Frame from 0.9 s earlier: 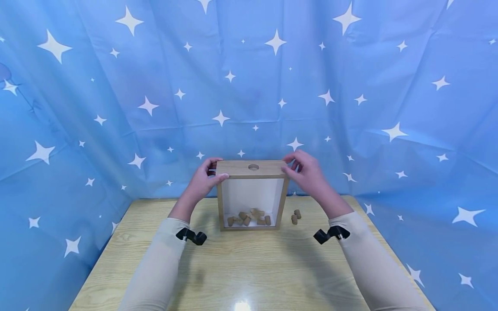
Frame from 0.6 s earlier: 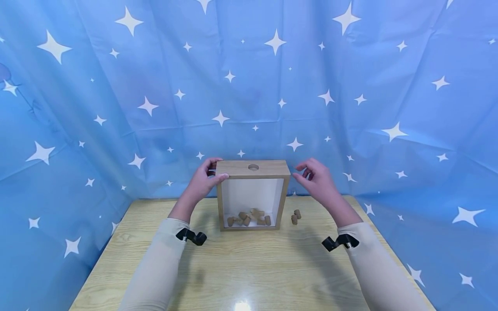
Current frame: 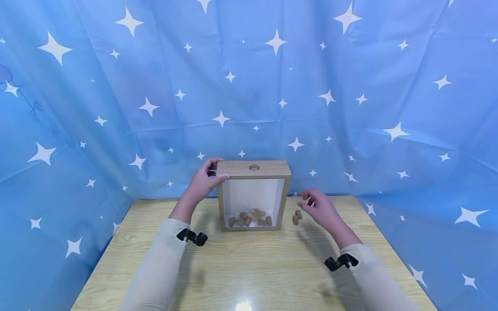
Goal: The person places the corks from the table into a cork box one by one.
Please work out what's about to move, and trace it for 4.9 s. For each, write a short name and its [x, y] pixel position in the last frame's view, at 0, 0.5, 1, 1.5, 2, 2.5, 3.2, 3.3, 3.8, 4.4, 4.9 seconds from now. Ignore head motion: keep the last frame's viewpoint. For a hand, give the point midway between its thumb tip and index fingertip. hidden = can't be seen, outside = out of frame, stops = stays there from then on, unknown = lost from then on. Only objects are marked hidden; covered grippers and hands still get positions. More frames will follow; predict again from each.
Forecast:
small brown cork: [296, 220] [296, 220] [295, 219] [296, 219] [298, 215] [300, 204] [299, 191] [299, 186] [297, 163] [281, 157] [264, 161]
right hand: [305, 201] [302, 217] [301, 219] [301, 220] [302, 216] [304, 204] [307, 191] [307, 187] [307, 165] [291, 156] [272, 158]

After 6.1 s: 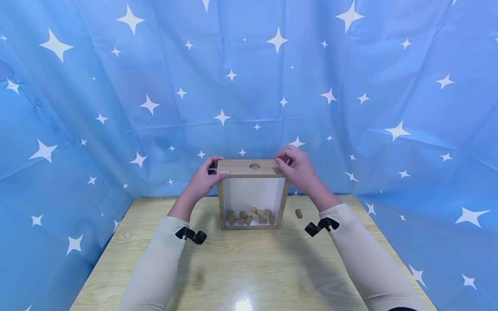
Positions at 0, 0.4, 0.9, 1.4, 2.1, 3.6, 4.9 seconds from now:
small brown cork: [299, 213] [299, 213] [299, 213] [299, 213] [298, 211] [298, 160] [256, 164]
right hand: [282, 160] [304, 171] [307, 201] [303, 211] [303, 211] [303, 163] [263, 163]

